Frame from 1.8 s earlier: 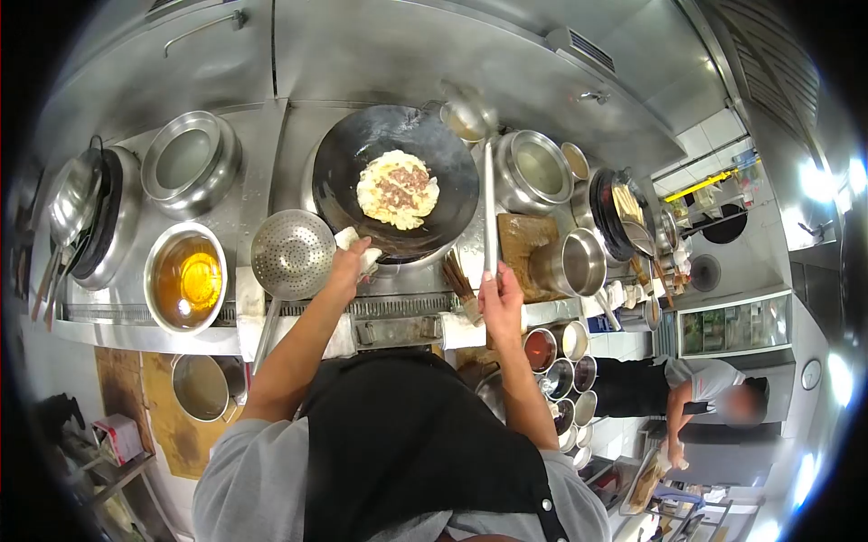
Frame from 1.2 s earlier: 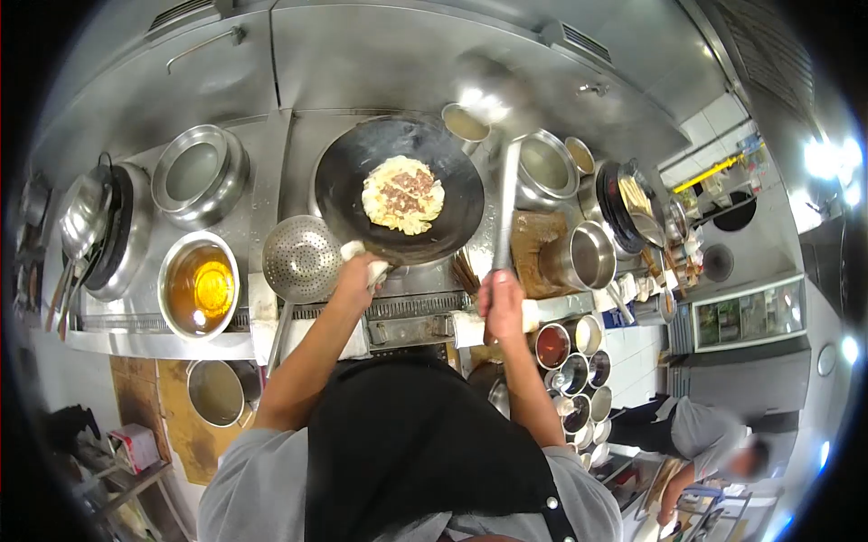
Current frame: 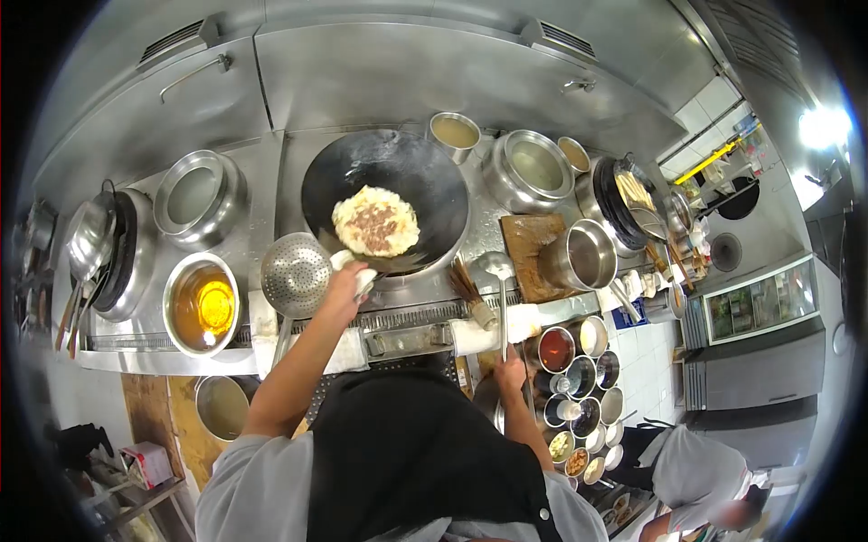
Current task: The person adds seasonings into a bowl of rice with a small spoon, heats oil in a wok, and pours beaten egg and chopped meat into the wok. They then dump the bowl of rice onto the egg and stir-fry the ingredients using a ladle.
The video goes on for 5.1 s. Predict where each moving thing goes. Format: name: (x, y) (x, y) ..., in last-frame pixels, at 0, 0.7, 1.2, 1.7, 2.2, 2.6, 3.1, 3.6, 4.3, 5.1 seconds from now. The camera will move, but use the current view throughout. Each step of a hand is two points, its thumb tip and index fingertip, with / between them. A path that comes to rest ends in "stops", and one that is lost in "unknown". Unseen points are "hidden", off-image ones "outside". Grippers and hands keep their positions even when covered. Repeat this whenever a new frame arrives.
black wok: (385, 201) (390, 198) (391, 199) (391, 199) (391, 199) (391, 199) (391, 199) (391, 199) (391, 199) (348, 216)
long steel ladle with wooden grip: (503, 309) (500, 319) (500, 319) (500, 319) (500, 319) (500, 319) (500, 319) (500, 319) (504, 317) (452, 284)
white cloth: (354, 270) (361, 281) (423, 376) (502, 425) (485, 437) (506, 450) (487, 447) (471, 442) (363, 296) (306, 288)
left hand: (362, 263)/(364, 267) (363, 264)/(372, 272) (392, 354)/(414, 349) (478, 421)/(483, 407) (463, 440)/(467, 424) (434, 467)/(439, 425) (456, 420)/(497, 410) (462, 418)/(466, 412) (347, 278)/(374, 285) (312, 281)/(313, 282)
right hand: (498, 354)/(508, 344) (455, 358)/(459, 349) (436, 386)/(444, 371) (539, 399)/(531, 393) (508, 424)/(496, 419) (572, 413)/(572, 404) (514, 453)/(513, 440) (475, 449)/(473, 439) (495, 364)/(499, 368) (448, 354)/(453, 366)

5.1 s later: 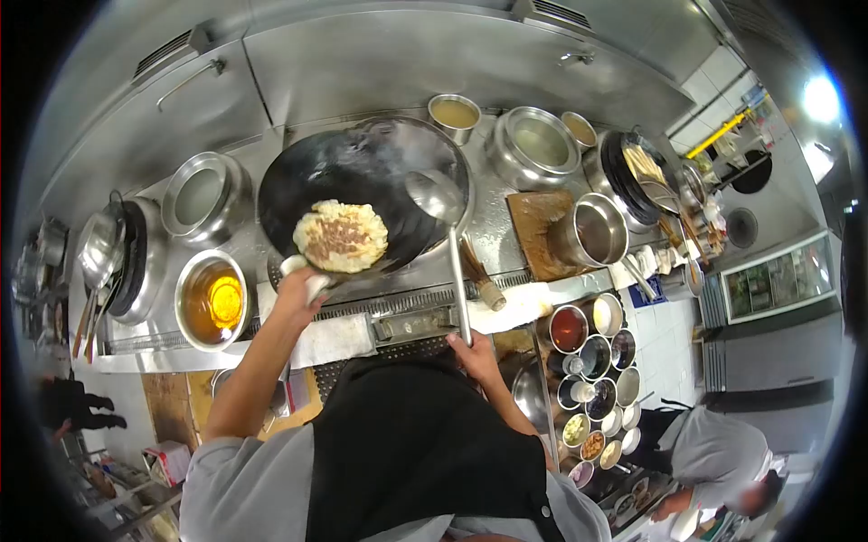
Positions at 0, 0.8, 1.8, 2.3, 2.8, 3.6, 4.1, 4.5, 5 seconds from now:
black wok: (347, 202) (386, 186) (384, 190) (390, 179) (389, 180) (410, 286) stops
long steel ladle with wooden grip: (456, 264) (539, 286) (494, 243) (414, 218) (481, 217) (511, 313) stops
white cloth: (306, 275) (350, 251) (352, 258) (365, 247) (361, 252) (396, 385) (436, 484) outside (390, 505)
left hand: (312, 268)/(314, 269) (353, 241)/(356, 238) (361, 251)/(367, 255) (373, 242)/(378, 248) (368, 248)/(372, 252) (398, 370)/(405, 380) (437, 490)/(445, 480) outside (347, 454)/(341, 447)
right hand: (452, 335)/(458, 347) (503, 346)/(504, 362) (487, 309)/(490, 305) (417, 249)/(414, 237) (461, 276)/(480, 252) (508, 385)/(521, 371) outside outside outside

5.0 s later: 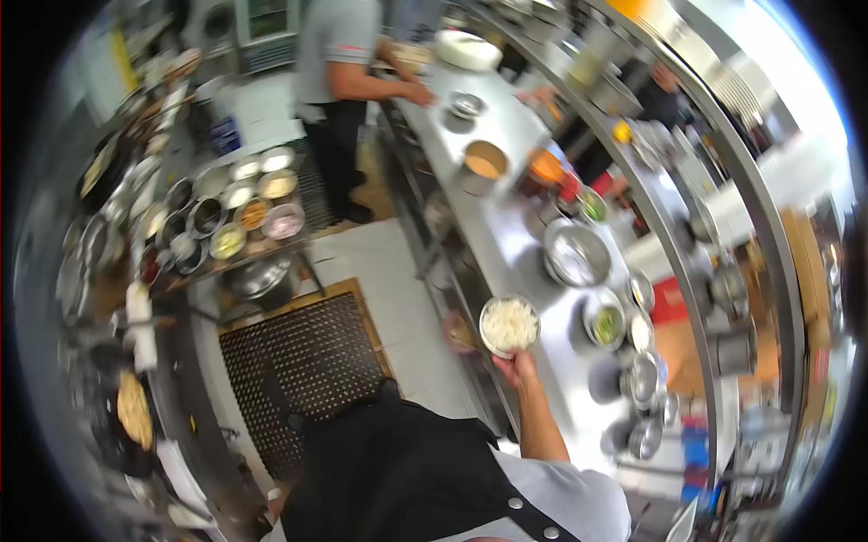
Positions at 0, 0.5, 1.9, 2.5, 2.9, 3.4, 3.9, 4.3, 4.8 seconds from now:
white cloth: (299, 447) (288, 492) hidden (295, 420) (277, 464) (263, 504) (294, 491) (286, 487) (291, 517)
steel rice bowl: (509, 325) (169, 377) (482, 348) (587, 406) (587, 406) hidden hidden hidden hidden
sauce squeeze bottle: (183, 248) (183, 248) (183, 248) (183, 248) (183, 248) (183, 248) (181, 247) (118, 302) (123, 408)
left hand: (278, 474)/(278, 477) (296, 492)/(296, 493) (292, 489)/(288, 486) (302, 427)/(293, 413) (269, 515)/(269, 514) (265, 502)/(264, 499) (298, 486)/(296, 484) (289, 484)/(286, 480) (289, 509)/(288, 510)
right hand: (508, 350)/(506, 336) (187, 373)/(180, 354) (507, 365)/(510, 353) (498, 403)/(489, 400) (415, 444)/(419, 438) (207, 289)/(210, 272) (174, 263)/(181, 238) (124, 309)/(106, 295) (128, 406)/(116, 396)

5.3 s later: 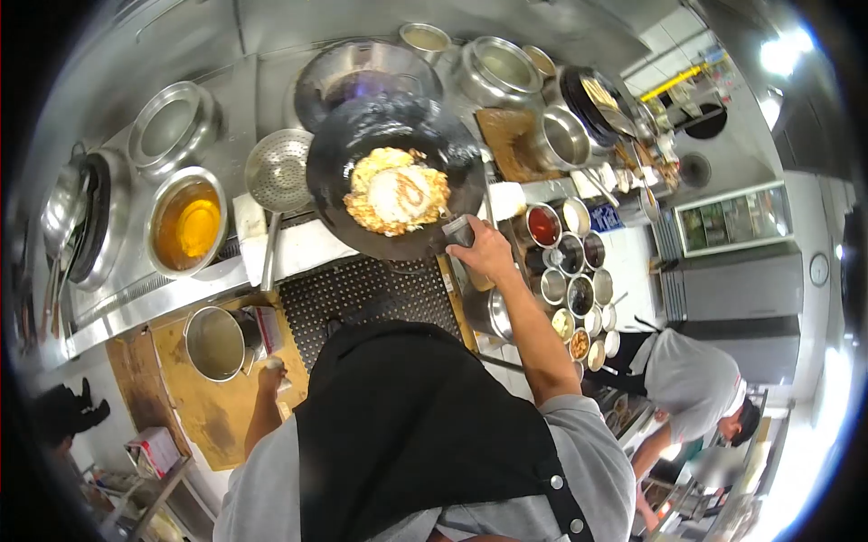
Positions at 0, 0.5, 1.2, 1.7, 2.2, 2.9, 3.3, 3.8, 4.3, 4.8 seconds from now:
black wok: (396, 176) (396, 176) (401, 175) (385, 136) (371, 85) stops
long steel ladle with wooden grip: (487, 203) (487, 203) (487, 203) (511, 150) (437, 72) (427, 45) (389, 57) (441, 37) (425, 51) (402, 66)
white cloth: (275, 370) (352, 319) (409, 269) (360, 220) (355, 140) stops
sauce squeeze bottle: (457, 232) (587, 276) (570, 286) (570, 286) hidden hidden hidden hidden hidden hidden
left hand: (283, 370)/(281, 369) (359, 313)/(359, 309) (404, 250)/(418, 259) (361, 209)/(361, 212) (363, 132)/(365, 138) stops
right hand: (453, 250)/(470, 219) (575, 276)/(597, 272) (510, 314)/(522, 296) (514, 202)/(513, 192) (458, 31)/(457, 42) outside/(450, 1) (409, 3)/(410, 21) outside/(474, 9) (453, 8)/(455, 21) (426, 22)/(433, 36)

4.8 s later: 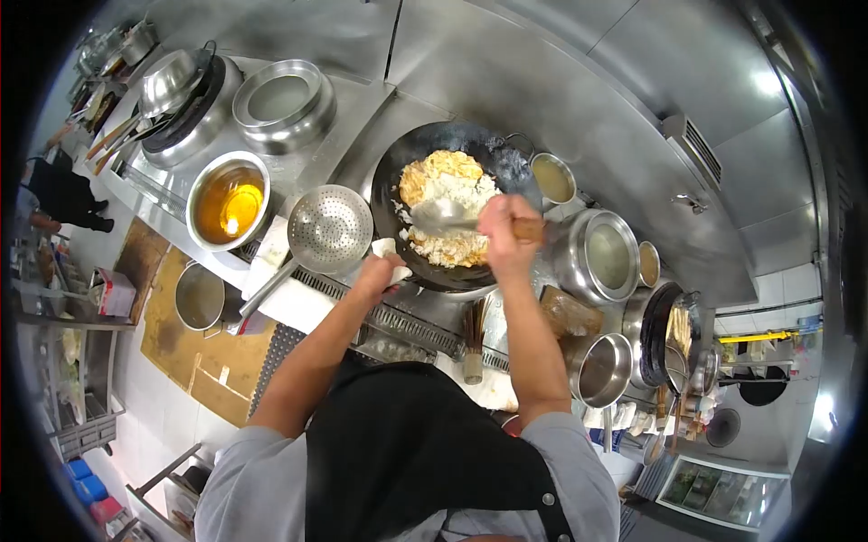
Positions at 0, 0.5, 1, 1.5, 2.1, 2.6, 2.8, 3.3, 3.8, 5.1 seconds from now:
black wok: (454, 206) (440, 201) (405, 232) (405, 229) (435, 211) (446, 203) stops
long steel ladle with wooden grip: (465, 224) (465, 190) (520, 210) (515, 240) (457, 252) (463, 218) (453, 210) (434, 200) (466, 198) (488, 213)
white cloth: (391, 257) (392, 256) (325, 301) (329, 304) (369, 261) (382, 251) stops
left hand: (402, 259)/(402, 265) (401, 257)/(403, 264) (345, 300)/(347, 300) (346, 300)/(347, 301) (378, 263)/(381, 268) (391, 252)/(393, 259) stops
right hand: (499, 202)/(496, 224) (526, 168)/(506, 186) (642, 153)/(613, 183) (662, 207)/(629, 235) (519, 237)/(505, 262) (521, 188)/(507, 217) (493, 169)/(486, 197) (469, 170)/(470, 197) (517, 178)/(503, 201) (543, 180)/(529, 207)

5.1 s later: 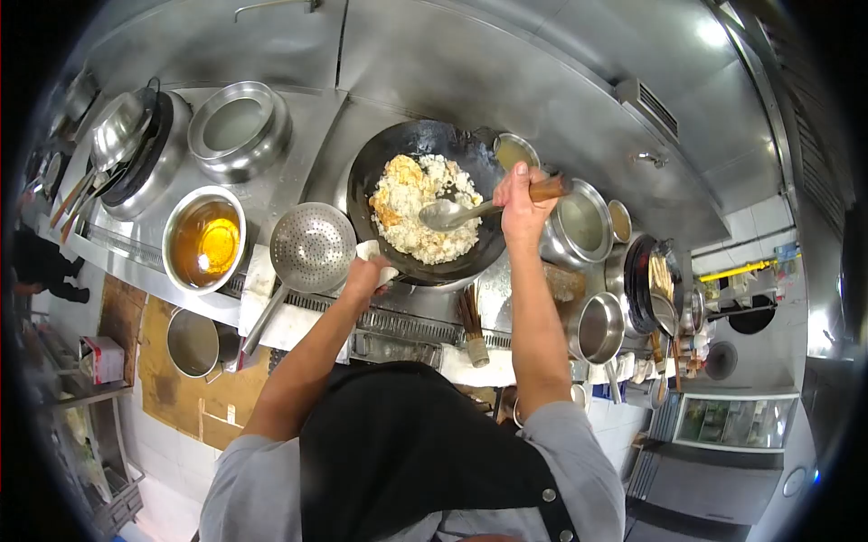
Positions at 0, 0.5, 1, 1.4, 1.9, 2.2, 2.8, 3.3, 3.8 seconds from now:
black wok: (429, 201) (427, 200) (427, 200) (419, 217) (409, 230) (414, 216) (425, 207) (427, 202) (429, 200)
long steel ladle with wooden grip: (480, 209) (463, 203) (453, 200) (487, 199) (491, 215) (461, 273) (480, 262) (440, 216) (465, 217)
white cloth: (376, 260) (375, 258) (374, 258) (359, 292) (349, 313) (377, 270) (377, 265) stops
left hand: (385, 259)/(388, 265) (384, 258)/(387, 262) (386, 258)/(387, 263) (372, 297)/(372, 294) (359, 312)/(363, 310) (388, 275)/(389, 282) (387, 265)/(388, 270) (388, 260)/(390, 265) (389, 261)/(388, 262)
right hand: (526, 171)/(516, 197) (507, 173)/(499, 196) (497, 178)/(487, 195) (545, 149)/(527, 170) (587, 162)/(563, 185) (528, 225)/(511, 248) (535, 237)/(524, 259) (474, 185)/(469, 208) (514, 188)/(504, 208)

